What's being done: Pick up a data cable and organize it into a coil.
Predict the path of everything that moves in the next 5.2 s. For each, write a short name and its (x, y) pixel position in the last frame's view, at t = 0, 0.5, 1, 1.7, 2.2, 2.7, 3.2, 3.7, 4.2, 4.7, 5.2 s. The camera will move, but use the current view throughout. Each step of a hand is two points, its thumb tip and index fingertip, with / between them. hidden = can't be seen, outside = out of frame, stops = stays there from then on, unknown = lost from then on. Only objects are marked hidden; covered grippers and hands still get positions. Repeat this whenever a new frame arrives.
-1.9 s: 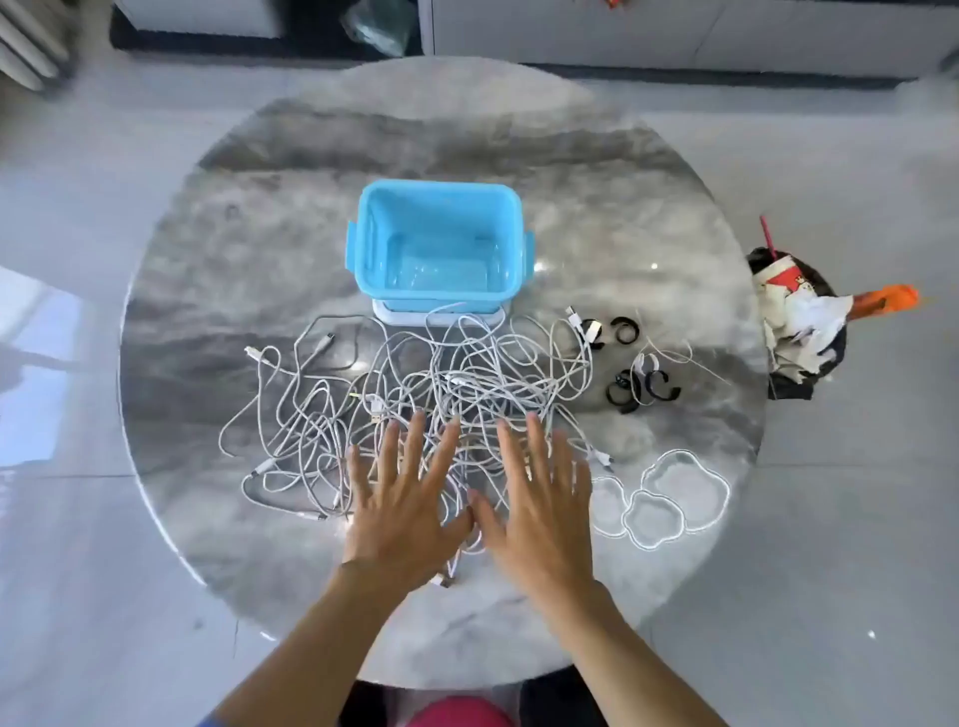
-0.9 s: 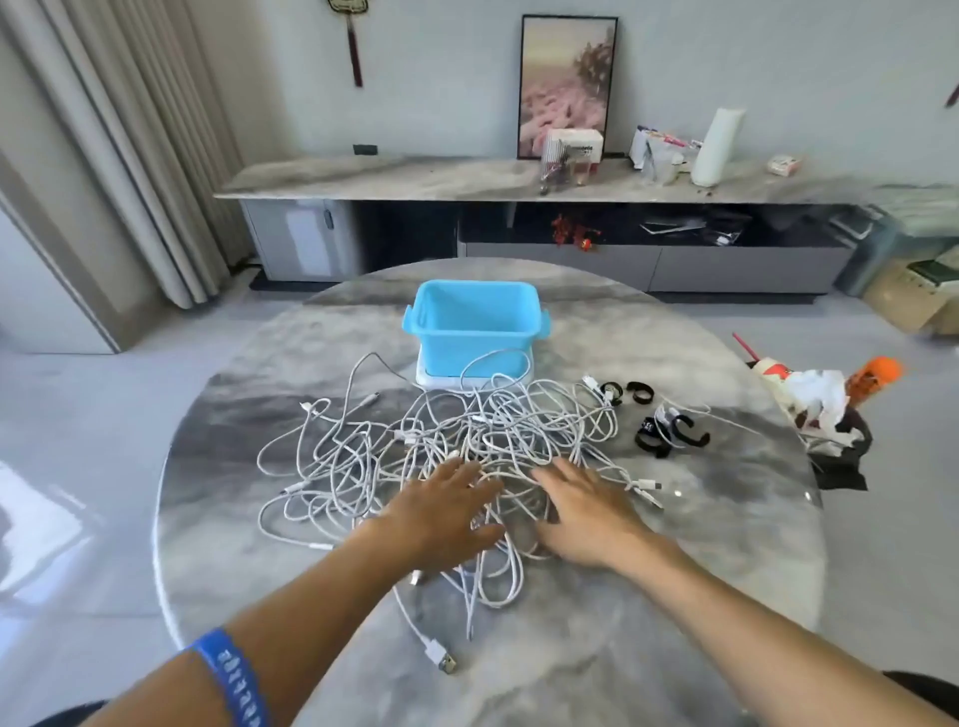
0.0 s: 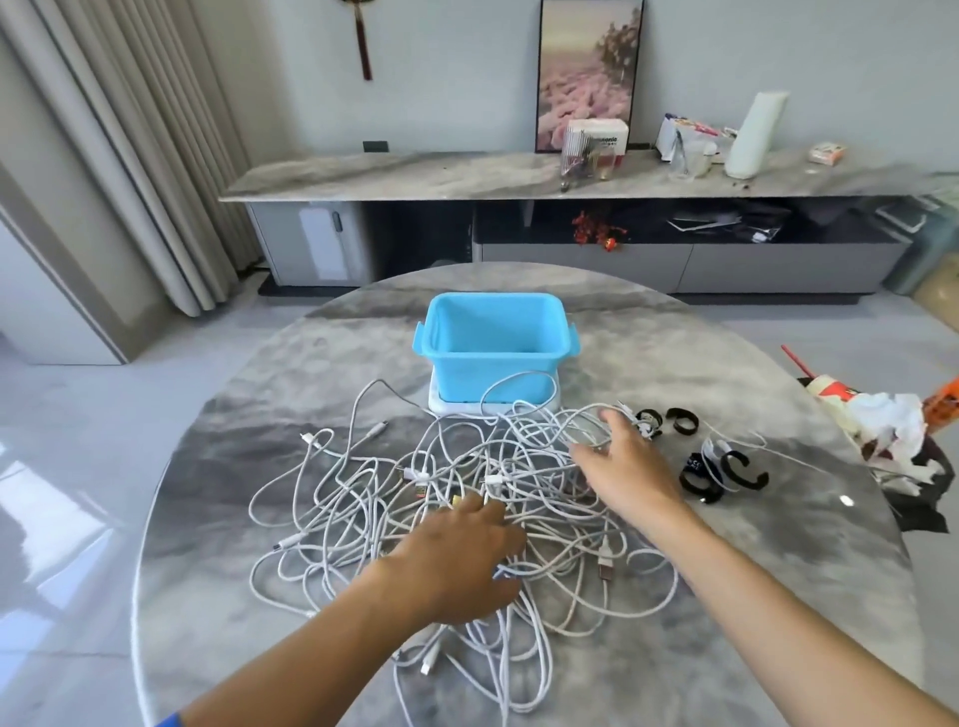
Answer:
white data cable: (587, 432) (622, 402) (573, 435) (621, 362) (492, 410) (597, 358) (542, 441) (594, 316) (541, 343) (523, 398) (546, 402)
left hand: (519, 577)/(517, 536) (520, 561)/(519, 529) (537, 471)/(561, 417) (554, 391)/(537, 452) (481, 409)/(435, 441) (462, 413)/(416, 434) (541, 418)/(519, 461) (476, 385)/(432, 433) (468, 400)/(482, 434) (515, 396)/(556, 427) (540, 411)/(557, 454)
right hand: (573, 440)/(588, 409) (638, 360)/(625, 391) (584, 429)/(653, 519) (681, 324)/(735, 406) (655, 418)/(647, 366) (732, 332)/(709, 316) (533, 455)/(523, 415) (738, 305)/(707, 360) (581, 523)/(575, 518) (501, 464)/(522, 514) (620, 349)/(572, 357)

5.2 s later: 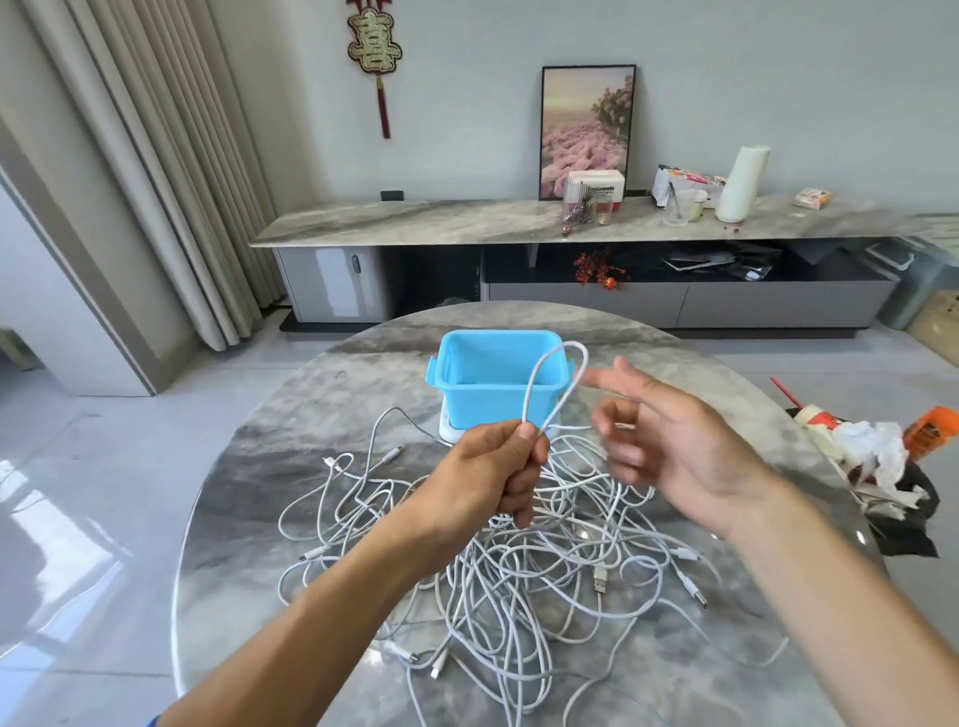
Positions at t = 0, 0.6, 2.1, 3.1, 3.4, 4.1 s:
white data cable: (539, 423) (509, 398) (532, 408) (590, 455) (572, 438) (563, 449)
left hand: (536, 431)/(549, 466) (488, 400)/(501, 430) (516, 406)/(531, 451) (580, 457)/(581, 501) (559, 436)/(548, 497) (557, 441)/(559, 491)
right hand: (598, 379)/(562, 386) (533, 498)/(525, 474) (557, 411)/(543, 397) (600, 364)/(574, 393) (585, 363)/(542, 388) (565, 377)/(557, 417)

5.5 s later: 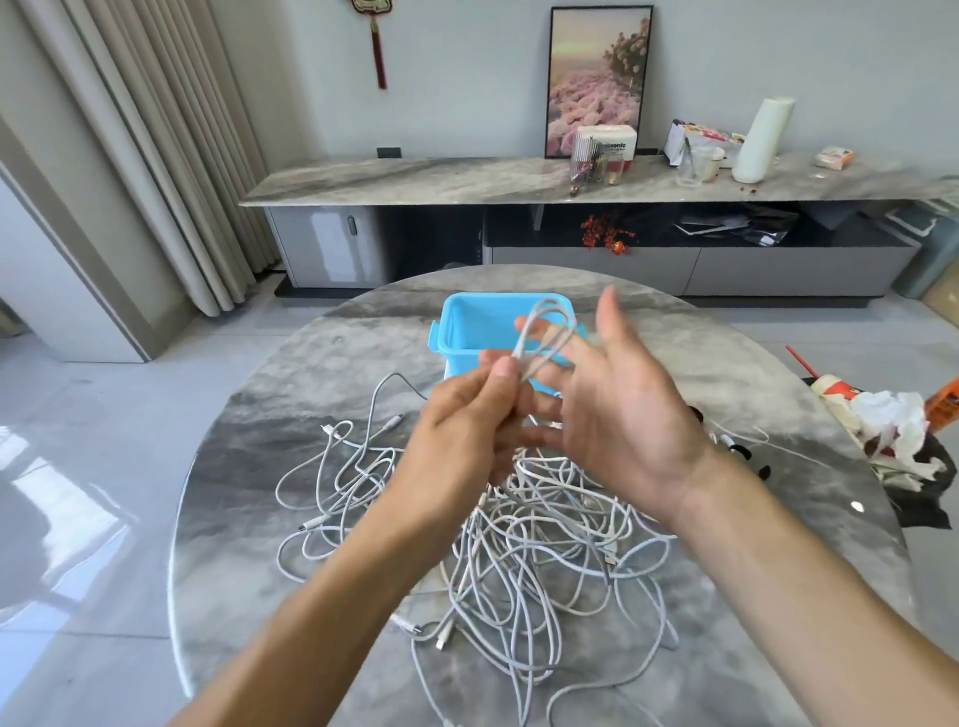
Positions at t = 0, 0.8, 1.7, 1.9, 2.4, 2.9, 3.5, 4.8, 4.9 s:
white data cable: (527, 360) (564, 388) (497, 354) (506, 355) (539, 382) (545, 393) (565, 411) (375, 330) (362, 328)
left hand: (511, 362)/(520, 415) (540, 402)/(525, 458) (490, 349)/(514, 397) (501, 356)/(508, 403) (538, 381)/(560, 433) (562, 401)/(577, 445) (572, 418)/(578, 465) (363, 315)/(394, 343) (354, 305)/(387, 347)
right hand: (577, 296)/(505, 346) (669, 290)/(653, 324) (502, 389)/(514, 379) (527, 367)/(532, 370) (567, 336)/(581, 318) (576, 320)/(560, 371) (590, 318)/(557, 348) (462, 522)/(467, 543) (509, 451)/(527, 486)

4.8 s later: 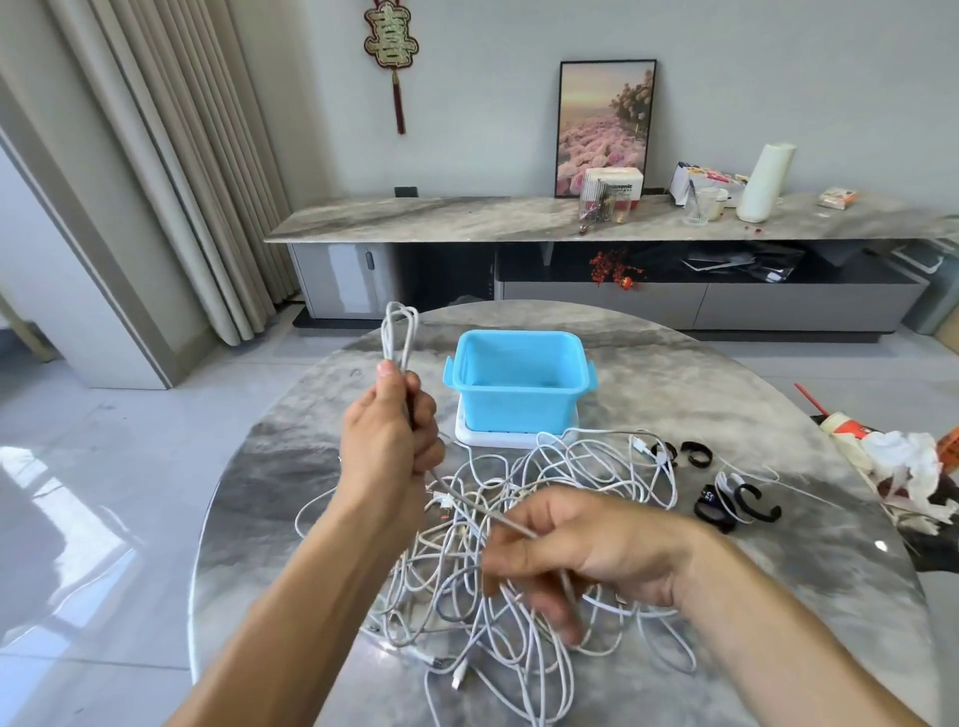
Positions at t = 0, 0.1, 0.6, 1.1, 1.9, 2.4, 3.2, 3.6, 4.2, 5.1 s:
white data cable: (402, 375) (390, 373) (583, 423) (540, 407) (559, 436) (554, 435) (558, 438) (582, 456) (597, 476) (600, 489)
left hand: (390, 359)/(418, 386) (382, 351)/(412, 390) (572, 436)/(570, 486) (533, 405)/(522, 469) (566, 440)/(582, 503) (563, 446)/(568, 495) (574, 437)/(571, 495) (611, 476)/(598, 513) (616, 488)/(607, 517) (624, 475)/(620, 518)
right hand: (480, 559)/(484, 579) (525, 491)/(541, 525) (622, 379)/(601, 410) (597, 415)/(607, 421) (585, 389)/(594, 378) (569, 408)/(562, 440) (564, 392)/(549, 428) (588, 383)/(594, 429) (645, 356)/(610, 409) (655, 346)/(633, 398)

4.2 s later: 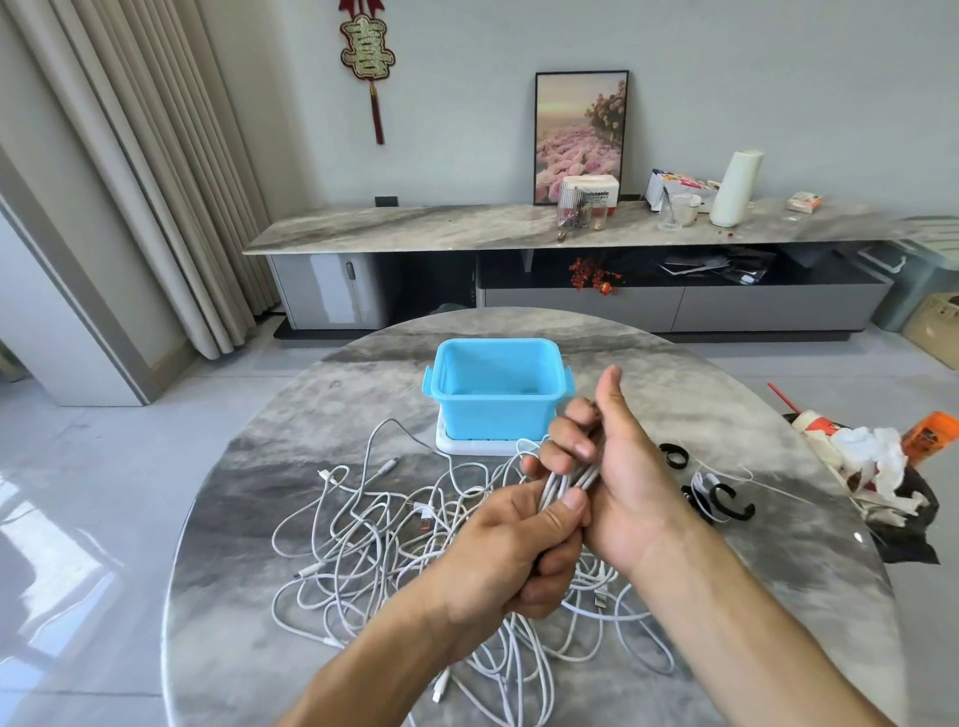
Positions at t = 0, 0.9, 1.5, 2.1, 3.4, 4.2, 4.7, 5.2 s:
white data cable: (565, 483) (567, 496) (595, 493) (415, 390) (544, 427) (531, 447) (531, 439) (546, 454)
left hand: (583, 494)/(574, 523) (589, 481)/(586, 524) (601, 495)/(596, 531) (408, 377)/(422, 406) (542, 440)/(545, 492) (517, 466)/(503, 518) (520, 446)/(501, 507) (534, 454)/(519, 516)
right hand: (610, 363)/(577, 416) (619, 353)/(598, 405) (614, 335)/(616, 409) (448, 535)/(455, 553) (597, 373)/(586, 377) (558, 419)/(541, 414) (561, 408)/(557, 393) (526, 403)/(516, 396)

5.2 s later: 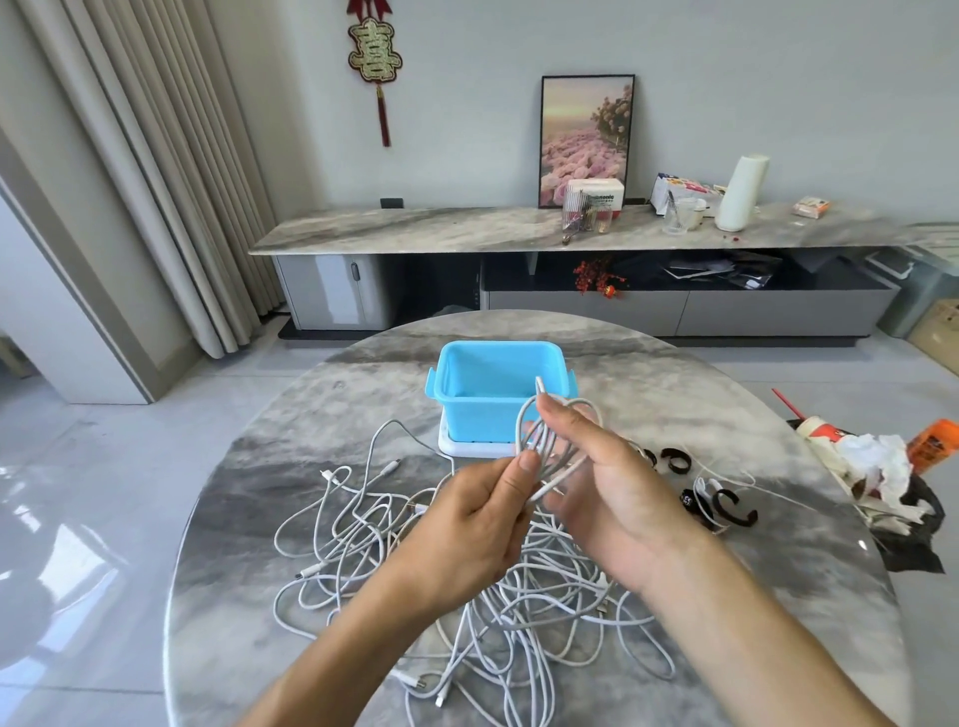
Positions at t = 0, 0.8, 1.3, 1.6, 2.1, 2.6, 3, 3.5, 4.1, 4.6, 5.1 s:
white data cable: (548, 457) (572, 514) (579, 499) (567, 518) (557, 534) (582, 514) (400, 371) (526, 444) (520, 442) (510, 466) (487, 420)
left hand: (536, 457)/(520, 519) (594, 541)/(588, 548) (594, 531)/(594, 543) (587, 545)/(591, 550) (592, 513)/(594, 551) (583, 503)/(586, 541) (397, 363)/(417, 394) (513, 466)/(486, 495) (529, 456)/(546, 496) (538, 503)/(520, 517) (498, 419)/(498, 488)
right hand: (528, 406)/(519, 399) (602, 369)/(574, 421) (598, 364)/(590, 407) (574, 398)/(558, 404) (604, 370)/(577, 392) (621, 364)/(622, 418) (489, 551)/(503, 569) (607, 397)/(588, 423) (581, 399)/(556, 400) (552, 425)/(538, 411) (522, 437)/(504, 422)

